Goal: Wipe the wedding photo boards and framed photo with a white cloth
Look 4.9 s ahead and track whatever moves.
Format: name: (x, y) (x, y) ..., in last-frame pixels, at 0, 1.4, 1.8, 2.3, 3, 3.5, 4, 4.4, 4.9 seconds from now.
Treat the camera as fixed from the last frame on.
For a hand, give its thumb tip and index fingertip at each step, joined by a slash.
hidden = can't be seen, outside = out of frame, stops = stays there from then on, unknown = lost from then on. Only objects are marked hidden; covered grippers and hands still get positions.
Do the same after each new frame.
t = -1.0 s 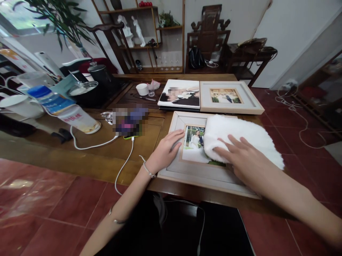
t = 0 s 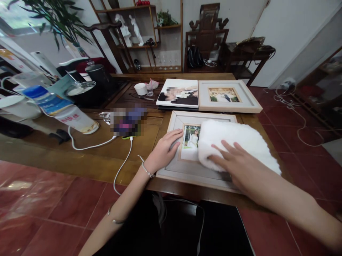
white fluffy cloth: (236, 146) (228, 158) (222, 134) (226, 159) (218, 147) (219, 163) (216, 135) (216, 151) (215, 152)
right hand: (234, 170)/(207, 158) (238, 182)/(203, 170) (224, 155)/(201, 144) (236, 185)/(200, 172) (225, 171)/(196, 160) (232, 188)/(197, 176) (219, 156)/(196, 145) (221, 176)/(194, 164) (222, 178)/(193, 166)

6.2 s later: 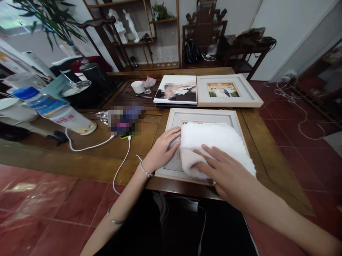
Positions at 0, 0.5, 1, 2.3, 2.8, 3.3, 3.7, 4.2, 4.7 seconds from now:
white fluffy cloth: (215, 150) (217, 139) (216, 135) (215, 126) (213, 117) (215, 108) (213, 126) (213, 126) (210, 116)
right hand: (220, 178)/(193, 165) (222, 163)/(197, 154) (222, 153)/(198, 146) (220, 141)/(197, 134) (216, 132)/(197, 127) (215, 123)/(198, 118) (214, 143)/(195, 138) (215, 141)/(197, 137) (211, 130)/(194, 127)

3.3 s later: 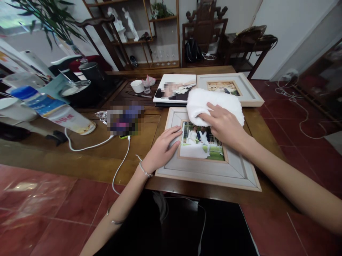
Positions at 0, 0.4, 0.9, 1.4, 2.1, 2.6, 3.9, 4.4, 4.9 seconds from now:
white fluffy cloth: (215, 107) (213, 125) (213, 126) (210, 115) (211, 113) (219, 162) (214, 135) (205, 113) (212, 143)
right hand: (216, 122)/(197, 117) (214, 143)/(195, 138) (216, 141)/(197, 136) (211, 130)/(194, 126) (211, 127)/(195, 125) (241, 179)/(204, 178) (218, 153)/(193, 145) (206, 127)/(188, 124) (215, 164)/(190, 154)

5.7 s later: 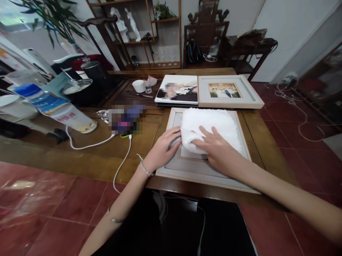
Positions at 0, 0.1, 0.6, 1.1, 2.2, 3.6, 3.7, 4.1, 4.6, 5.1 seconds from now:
white fluffy cloth: (212, 132) (212, 133) (211, 106) (212, 134) (220, 142) (224, 111) (223, 115) (217, 145) (214, 128) (206, 131)
right hand: (215, 152)/(192, 142) (220, 152)/(194, 144) (214, 121)/(194, 112) (220, 151)/(193, 144) (233, 158)/(201, 151) (223, 125)/(205, 121) (220, 132)/(204, 127) (228, 163)/(196, 157) (221, 143)/(196, 132) (216, 146)/(190, 136)

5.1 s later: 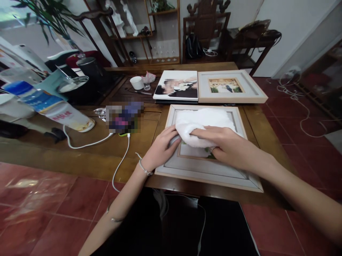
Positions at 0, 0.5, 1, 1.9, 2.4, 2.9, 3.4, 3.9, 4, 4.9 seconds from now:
white fluffy cloth: (206, 128) (214, 144) (211, 120) (212, 129) (213, 140) (213, 122) (214, 114) (219, 145) (218, 136) (219, 123)
right hand: (216, 144)/(189, 134) (213, 165)/(191, 156) (212, 132)/(195, 127) (217, 148)/(198, 146) (226, 160)/(204, 159) (219, 137)/(201, 135) (217, 129)/(198, 128) (226, 169)/(200, 162) (222, 157)/(201, 151) (224, 140)/(204, 142)

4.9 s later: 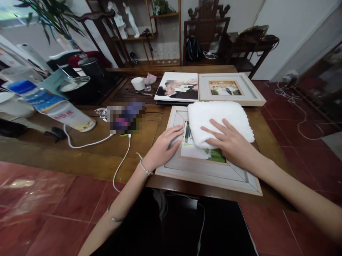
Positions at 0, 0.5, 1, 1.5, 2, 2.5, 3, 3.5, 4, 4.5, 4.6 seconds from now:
white fluffy cloth: (220, 124) (220, 121) (226, 107) (217, 150) (221, 111) (223, 116) (214, 124) (211, 141) (217, 118) (204, 122) (205, 134)
left hand: (182, 141)/(188, 132) (182, 141)/(188, 132) (181, 141)/(187, 133) (182, 141)/(188, 133) (181, 141)/(187, 132) (182, 141)/(188, 133) (182, 141)/(188, 133) (182, 141)/(190, 134) (182, 141)/(188, 133) (175, 134)/(181, 120) (175, 134)/(180, 120)
right hand: (224, 142)/(205, 143) (227, 133)/(209, 135) (230, 121)/(209, 113) (231, 170)/(200, 161) (228, 125)/(207, 115) (230, 132)/(205, 122) (223, 138)/(198, 130) (220, 161)/(190, 154) (225, 131)/(201, 122) (206, 138)/(186, 136) (206, 151)/(188, 150)

